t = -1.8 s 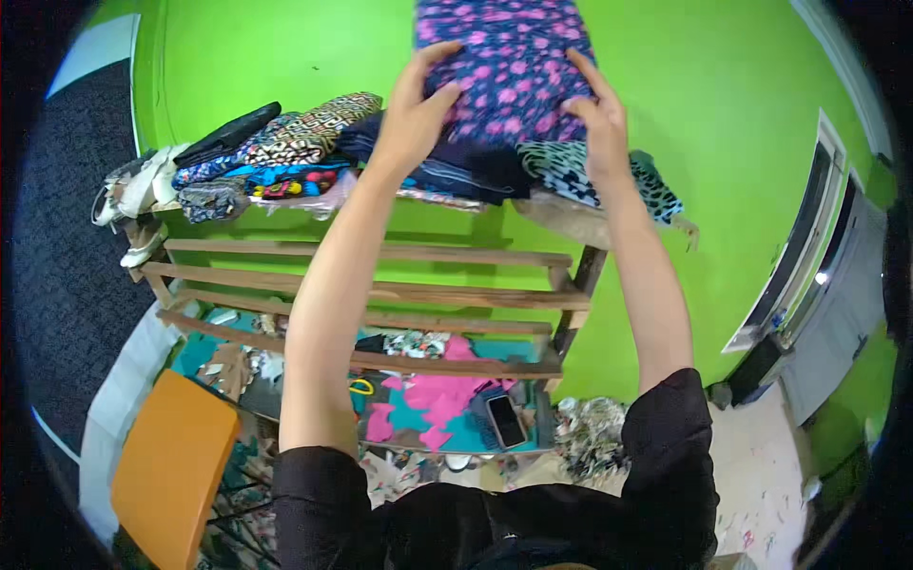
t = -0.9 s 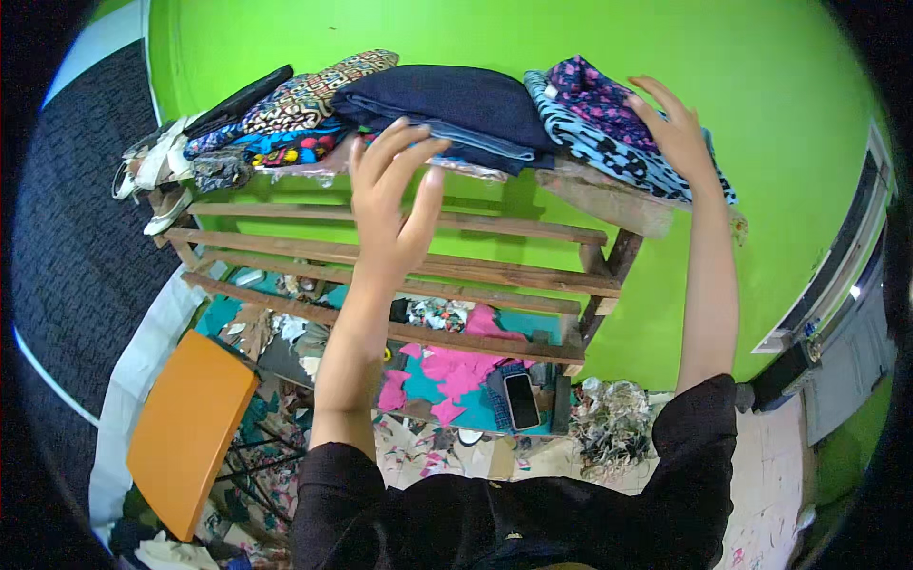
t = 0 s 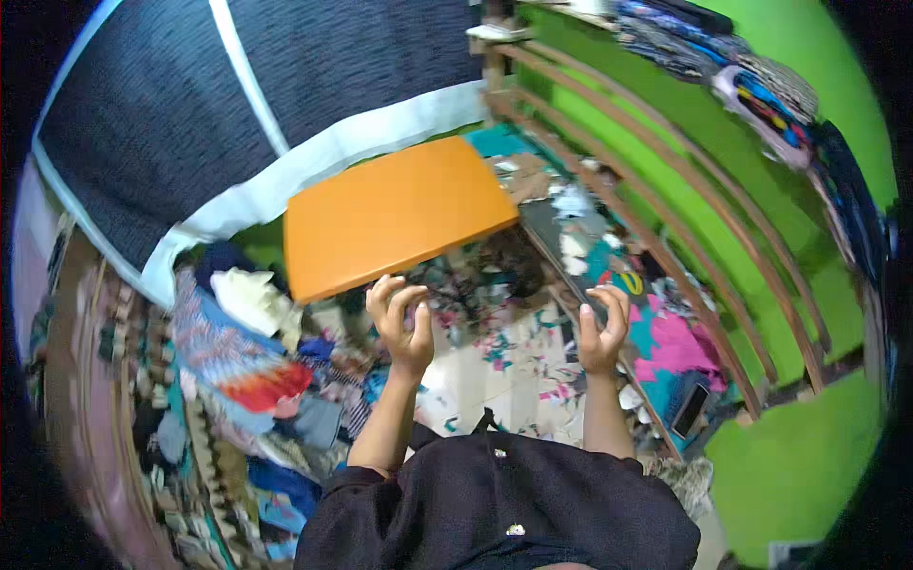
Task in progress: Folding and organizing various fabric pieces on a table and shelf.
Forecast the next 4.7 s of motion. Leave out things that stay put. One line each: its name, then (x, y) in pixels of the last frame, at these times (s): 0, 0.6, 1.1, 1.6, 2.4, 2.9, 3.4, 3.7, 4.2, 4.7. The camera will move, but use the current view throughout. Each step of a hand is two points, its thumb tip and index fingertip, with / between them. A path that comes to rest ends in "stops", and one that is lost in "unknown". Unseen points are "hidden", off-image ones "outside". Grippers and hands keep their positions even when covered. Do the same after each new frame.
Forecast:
multicolored zigzag fabric with red border: (233, 353) (233, 353) (214, 354) (218, 351) (277, 358) (380, 337) (398, 296) (387, 267) (416, 264) (411, 249)
left hand: (423, 308)/(422, 295) (290, 365)/(277, 358) (235, 352)/(227, 351) (227, 364)/(224, 366) (274, 375)/(272, 378) (341, 370)/(343, 352) (365, 272)/(380, 270) (368, 245)/(377, 236) (378, 247)/(374, 240) (390, 218)/(390, 217)
right hand: (587, 310)/(591, 295) (356, 313)/(353, 303) (285, 304)/(280, 298) (262, 319)/(256, 314) (288, 339)/(273, 342) (372, 302)/(360, 292) (401, 291)/(397, 262) (402, 262)/(396, 248) (420, 211)/(416, 219) (407, 235)/(392, 217)

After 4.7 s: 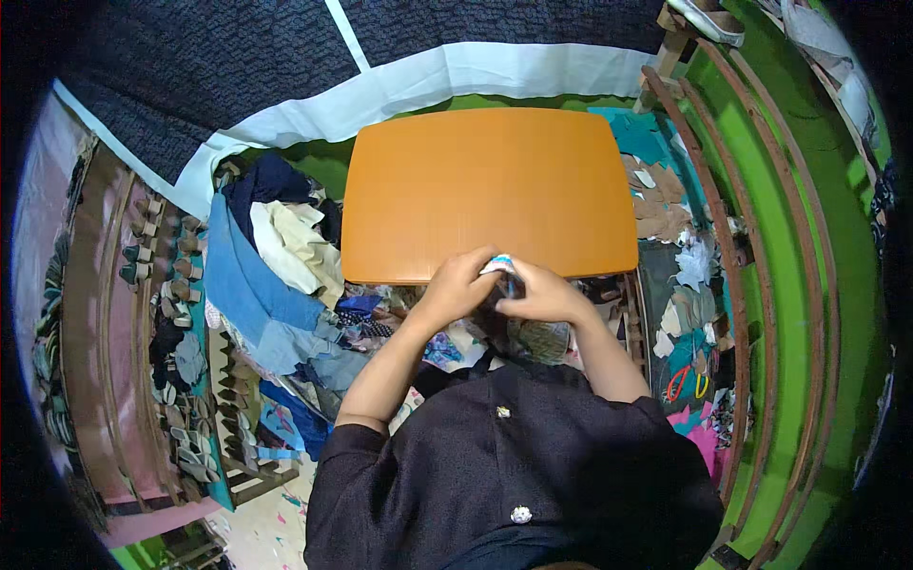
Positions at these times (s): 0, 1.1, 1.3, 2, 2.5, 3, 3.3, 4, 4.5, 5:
multicolored zigzag fabric with red border: (504, 276) (507, 249) (500, 251) (479, 267) (490, 251) (487, 247) (486, 252) (508, 275) (512, 283) (488, 267)
left hand: (493, 271)/(493, 263) (290, 240)/(292, 234) (279, 216)/(280, 215) (418, 261)/(411, 257) (396, 225)/(409, 221) (401, 233)/(399, 198) (386, 205)/(386, 185) (496, 216)/(510, 215) (501, 230)/(519, 231) (460, 209)/(472, 206)
right hand: (508, 306)/(496, 264) (745, 230)/(746, 212) (745, 221)/(744, 208) (541, 224)/(535, 223) (585, 186)/(573, 186) (592, 187)/(577, 187) (586, 194)/(573, 192) (535, 254)/(533, 240) (519, 229)/(530, 222) (496, 239)/(494, 242)

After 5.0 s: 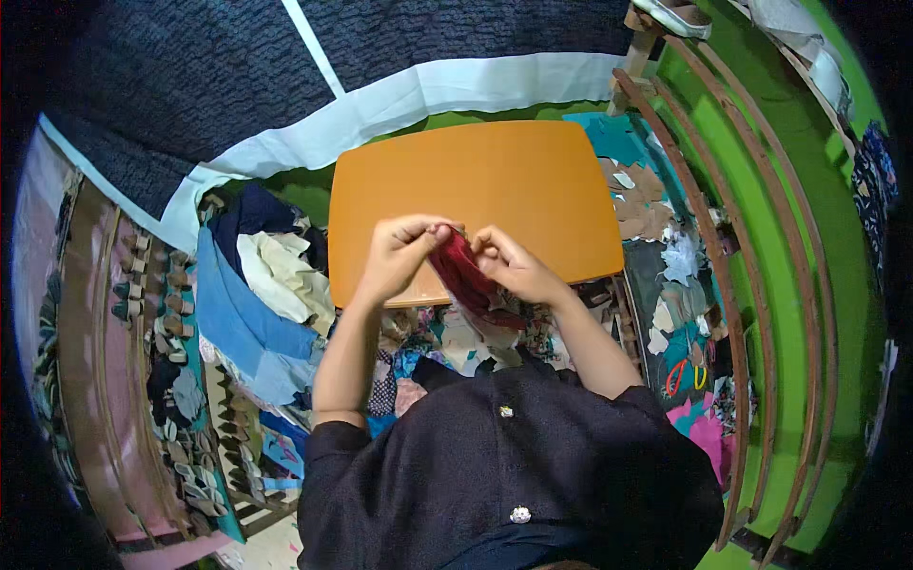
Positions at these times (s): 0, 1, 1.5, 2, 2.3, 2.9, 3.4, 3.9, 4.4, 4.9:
multicolored zigzag fabric with red border: (474, 285) (420, 300) (423, 302) (439, 301) (458, 299) (473, 278) (474, 233) (472, 249) (464, 222) (456, 190)
left hand: (441, 230)/(453, 226) (228, 258)/(234, 251) (243, 244)/(248, 237) (262, 244)/(269, 238) (284, 254)/(289, 250) (309, 246)/(309, 246) (297, 182)/(308, 182) (366, 223)/(367, 221) (384, 188)/(381, 186) (371, 112)/(373, 116)
right hand: (479, 256)/(478, 260) (583, 305)/(579, 297) (595, 340)/(598, 333) (612, 313)/(617, 307) (629, 282)/(635, 268) (647, 243)/(643, 232) (639, 160)/(632, 158) (550, 222)/(557, 212) (532, 183)/(539, 176) (530, 103)/(534, 106)

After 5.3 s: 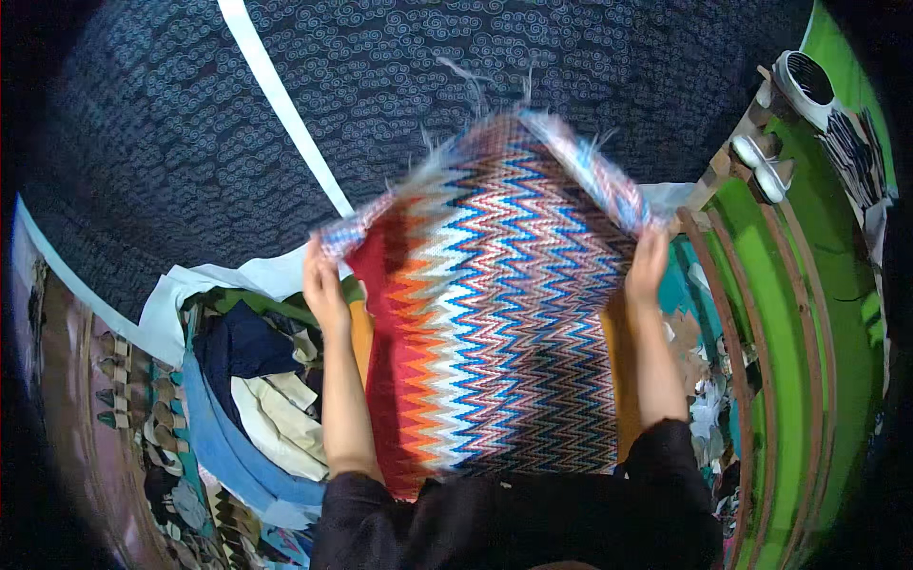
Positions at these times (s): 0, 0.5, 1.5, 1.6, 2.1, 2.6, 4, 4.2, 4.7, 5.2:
multicolored zigzag fabric with red border: (492, 313) (493, 393) (499, 357) (498, 341) (505, 346) (480, 351) (497, 372) (497, 404) stops
left hand: (323, 262)/(320, 241) (432, 460)/(429, 452) (411, 279)/(414, 284) (377, 239)/(384, 243) (319, 377)/(343, 377) (374, 408)/(360, 401) (384, 432)/(377, 433) (390, 473)/(383, 472) (389, 436)/(370, 426) (404, 352)/(391, 327)
right hand: (642, 236)/(636, 235) (562, 440)/(567, 428) (567, 274)/(566, 276) (605, 234)/(600, 238) (663, 347)/(657, 348) (605, 396)/(615, 384) (615, 416)/(616, 417) (619, 447)/(622, 443) (613, 407)/(620, 399) (602, 299)/(604, 308)

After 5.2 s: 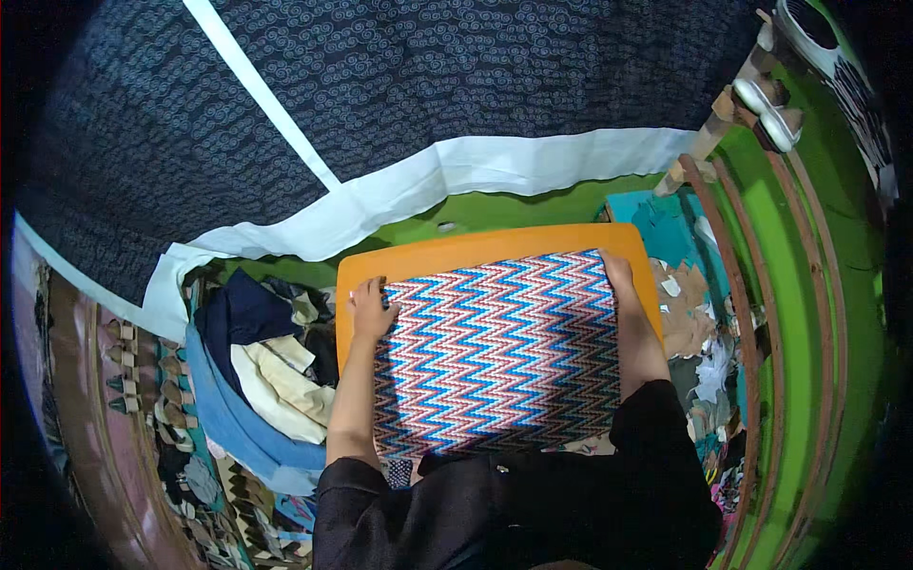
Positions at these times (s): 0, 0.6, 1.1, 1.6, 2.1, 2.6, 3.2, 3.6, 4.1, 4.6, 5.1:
multicolored zigzag fabric with red border: (494, 353) (495, 347) (499, 304) (539, 286) (526, 361) (528, 414) (510, 377) (511, 374) (515, 377) (516, 348) (521, 329)
left hand: (396, 307)/(382, 282) (380, 302)/(375, 291) (321, 213)/(320, 203) (325, 349)/(329, 328) (381, 443)/(386, 432) (373, 431)/(371, 426) (390, 322)/(387, 317) (468, 343)/(462, 314) (440, 347)/(430, 327) (394, 318)/(398, 303) (399, 383)/(401, 376)
right hand: (602, 249)/(604, 259) (596, 251)/(601, 244) (643, 164)/(640, 160) (703, 291)/(706, 276) (657, 405)/(656, 396) (672, 392)/(666, 384) (636, 307)/(640, 301) (565, 336)/(570, 308) (601, 331)/(601, 315) (630, 300)/(626, 288) (645, 356)/(646, 341)

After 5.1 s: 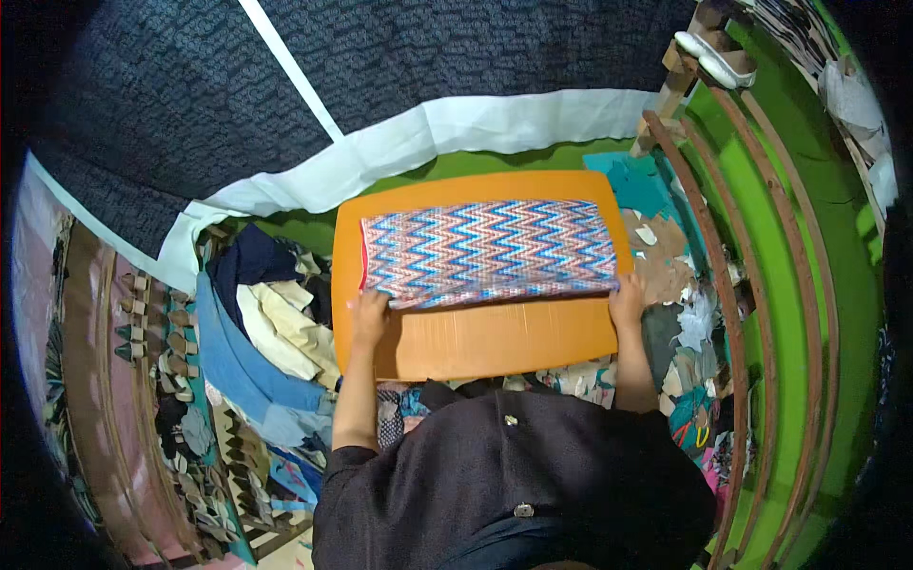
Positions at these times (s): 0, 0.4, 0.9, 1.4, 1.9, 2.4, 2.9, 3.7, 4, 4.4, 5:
multicolored zigzag fabric with red border: (486, 254) (486, 288) (486, 288) (486, 288) (477, 294) (453, 303) (452, 301) (454, 302) (455, 298) (455, 298) (446, 305)
left hand: (381, 310)/(382, 303) (395, 329)/(389, 315) (464, 327)/(452, 303) unknown
right hand: (615, 292)/(614, 277) (598, 329)/(613, 313) (532, 330)/(537, 306) (591, 293)/(622, 279) (587, 283)/(594, 276) (506, 336)/(496, 319) (511, 345)/(508, 321) (505, 346)/(499, 335) (519, 330)/(526, 305) (533, 329)/(552, 306) (524, 309)/(527, 297)

